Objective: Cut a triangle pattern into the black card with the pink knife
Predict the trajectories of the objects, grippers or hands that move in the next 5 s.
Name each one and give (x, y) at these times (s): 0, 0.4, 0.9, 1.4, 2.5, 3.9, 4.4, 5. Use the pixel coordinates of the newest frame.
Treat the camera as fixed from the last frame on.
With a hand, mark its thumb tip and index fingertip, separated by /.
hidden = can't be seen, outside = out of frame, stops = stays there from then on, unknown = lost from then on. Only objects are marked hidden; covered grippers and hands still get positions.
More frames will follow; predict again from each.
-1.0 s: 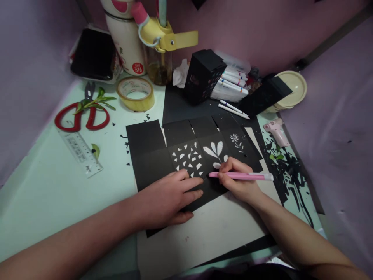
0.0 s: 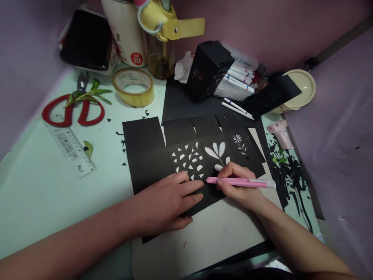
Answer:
pink craft knife: (240, 182) (244, 181) (260, 178) (245, 198) (239, 210) (238, 209) (245, 208) (238, 208)
right hand: (217, 179)/(222, 184) (220, 177)/(229, 183) (235, 169)/(245, 182) (219, 183)/(221, 186) (217, 187)/(216, 194) (217, 187)/(216, 193) (219, 188)/(221, 192) (213, 189)/(214, 191)

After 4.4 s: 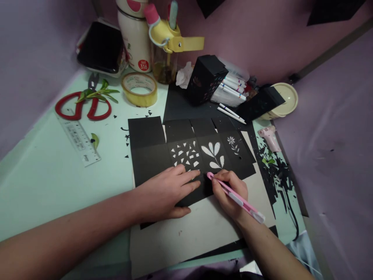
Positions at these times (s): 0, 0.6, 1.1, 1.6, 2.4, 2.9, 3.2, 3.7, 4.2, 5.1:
pink craft knife: (235, 198) (229, 197) (222, 205) (224, 209) (225, 208) (225, 206) (226, 206) (237, 192) (234, 176) (231, 177)
right hand: (213, 181)/(214, 184) (207, 182)/(208, 183) (206, 183)/(203, 187) (207, 185)/(206, 195) (206, 184)/(204, 190) (206, 183)/(206, 191) (206, 183)/(207, 191) (215, 179)/(217, 177) (214, 176)/(216, 178) (212, 177)/(213, 179)

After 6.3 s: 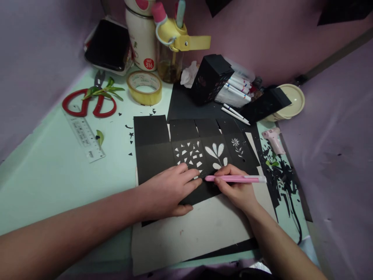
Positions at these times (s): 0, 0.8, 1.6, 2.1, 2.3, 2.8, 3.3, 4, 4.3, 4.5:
pink craft knife: (235, 179) (239, 179) (236, 180) (239, 180) (236, 182) (235, 183) (225, 181) (304, 171) (298, 168) (273, 170)
left hand: (191, 206)/(200, 181) (190, 206)/(201, 181) (191, 205)/(201, 181) (191, 205)/(202, 181) (191, 205)/(201, 181) (191, 205)/(200, 183) (190, 206)/(200, 182) (190, 204)/(200, 180) (193, 187)/(195, 176) (189, 173)/(185, 171)
right hand: (214, 178)/(216, 179) (218, 176)/(221, 179) (214, 178)/(217, 180) (217, 176)/(220, 179) (216, 179)/(218, 180) (215, 178)/(215, 179) (208, 175)/(207, 169) (289, 155)/(306, 163) (285, 157)/(299, 158) (263, 156)/(267, 157)

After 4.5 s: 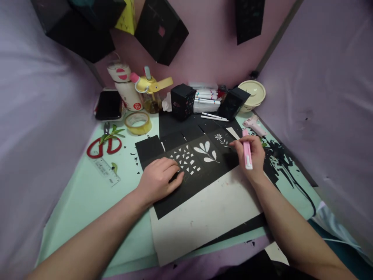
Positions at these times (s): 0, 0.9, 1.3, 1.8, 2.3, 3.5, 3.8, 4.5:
pink craft knife: (247, 149) (228, 158) (206, 161) (207, 167) (203, 167) (206, 165) (203, 167) (206, 166)
left hand: (182, 172)/(179, 172) (192, 190)/(187, 187) (182, 176)/(178, 182) (179, 174)/(170, 171) stops
right hand: (236, 142)/(239, 141) (210, 159)/(208, 158) (191, 166)/(190, 167) (191, 170)/(190, 171) (189, 170)/(189, 174) (190, 169)/(192, 172) stops

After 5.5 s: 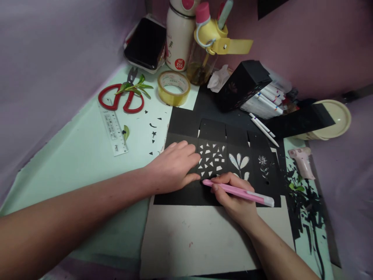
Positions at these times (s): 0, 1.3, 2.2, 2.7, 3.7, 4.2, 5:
pink craft knife: (238, 192) (255, 189) (242, 193) (241, 195) (239, 209) (241, 211) (237, 205)
right hand: (213, 183)/(213, 188) (232, 177)/(232, 189) (218, 182)/(217, 184) (218, 183)/(217, 186) (217, 188)/(214, 193) (218, 191)/(215, 197) (215, 190)/(212, 191)

